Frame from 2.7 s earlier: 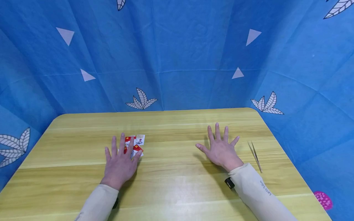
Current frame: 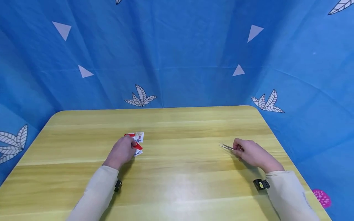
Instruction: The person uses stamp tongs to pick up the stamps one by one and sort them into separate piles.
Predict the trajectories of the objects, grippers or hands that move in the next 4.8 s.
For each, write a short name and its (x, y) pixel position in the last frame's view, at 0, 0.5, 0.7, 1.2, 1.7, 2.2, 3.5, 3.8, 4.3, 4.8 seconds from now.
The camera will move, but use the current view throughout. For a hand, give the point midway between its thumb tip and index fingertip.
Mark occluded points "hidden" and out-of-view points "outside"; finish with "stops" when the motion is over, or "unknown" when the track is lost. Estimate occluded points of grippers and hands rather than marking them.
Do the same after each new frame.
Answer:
metal stamp tongs: (233, 150) (216, 146) (211, 143) (197, 140) (187, 139) (174, 142) (154, 148) stops
right hand: (235, 151) (218, 147) (211, 141) (197, 140) (186, 140) (174, 142) (155, 148) (155, 148) (155, 149) (158, 146)

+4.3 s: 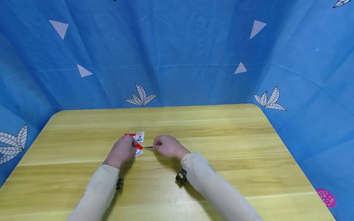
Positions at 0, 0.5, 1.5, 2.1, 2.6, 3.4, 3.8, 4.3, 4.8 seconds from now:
metal stamp tongs: (154, 147) (155, 145) (172, 136) (176, 134) (182, 133) (189, 128) (190, 126) (195, 124) (197, 121)
red and white flag stamp: (138, 147) (139, 145) (155, 133) (159, 131) (165, 129) (173, 127) (175, 125) (180, 122) (182, 118)
right hand: (155, 148) (159, 145) (174, 137) (178, 135) (183, 133) (190, 129) (192, 127) (197, 125) (199, 122)

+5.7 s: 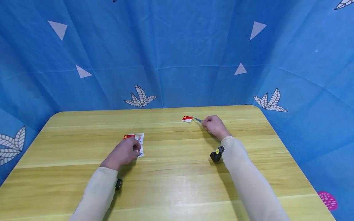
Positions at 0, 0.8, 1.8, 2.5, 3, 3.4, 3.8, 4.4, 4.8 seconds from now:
metal stamp tongs: (201, 122) (201, 126) (188, 137) (180, 144) (174, 145) (169, 147) (166, 148) (159, 152) (156, 154)
right hand: (203, 123) (203, 126) (189, 138) (182, 145) (176, 146) (172, 147) (169, 149) (161, 153) (159, 154)

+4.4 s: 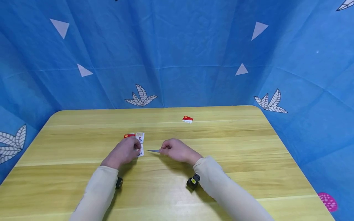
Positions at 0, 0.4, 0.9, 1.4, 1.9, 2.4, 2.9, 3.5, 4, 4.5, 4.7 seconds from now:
metal stamp tongs: (159, 151) (157, 153) (155, 154) (155, 155) (155, 155) (157, 153) (167, 147) (179, 141) (185, 140) (188, 138) (189, 138)
white illustrated stamp: (140, 151) (140, 151) (140, 151) (140, 151) (140, 150) (141, 150) (151, 142) (163, 135) (169, 133) (172, 132) (173, 131)
left hand: (142, 150) (142, 150) (142, 150) (142, 150) (142, 150) (141, 148) (140, 142) (142, 138) stops
right hand: (162, 152) (160, 154) (158, 155) (158, 156) (158, 156) (161, 154) (171, 148) (181, 143) (187, 142) (190, 140) (191, 140)

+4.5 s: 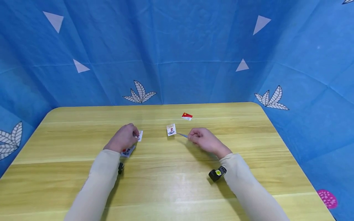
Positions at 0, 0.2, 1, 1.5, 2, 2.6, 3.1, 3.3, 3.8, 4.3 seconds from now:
metal stamp tongs: (188, 136) (188, 136) (195, 135) (200, 133) (208, 131) (215, 129) (224, 128) (229, 127) (237, 128) (243, 128)
white illustrated stamp: (171, 130) (172, 129) (180, 127) (185, 124) (192, 122) (200, 119) (210, 117) (215, 116) (223, 118) (229, 118)
right hand: (189, 138) (190, 138) (197, 137) (202, 135) (209, 133) (217, 132) (226, 130) (230, 130) (239, 130) (245, 131)

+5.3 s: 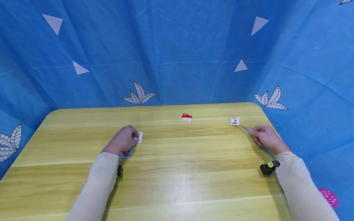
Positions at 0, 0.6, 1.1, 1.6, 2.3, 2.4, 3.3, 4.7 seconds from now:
metal stamp tongs: (249, 131) (251, 132) (236, 132) (216, 133) (195, 132) (191, 132) (171, 137) (153, 141)
right hand: (251, 133) (250, 134) (237, 134) (218, 135) (197, 134) (193, 134) (173, 139) (156, 142)

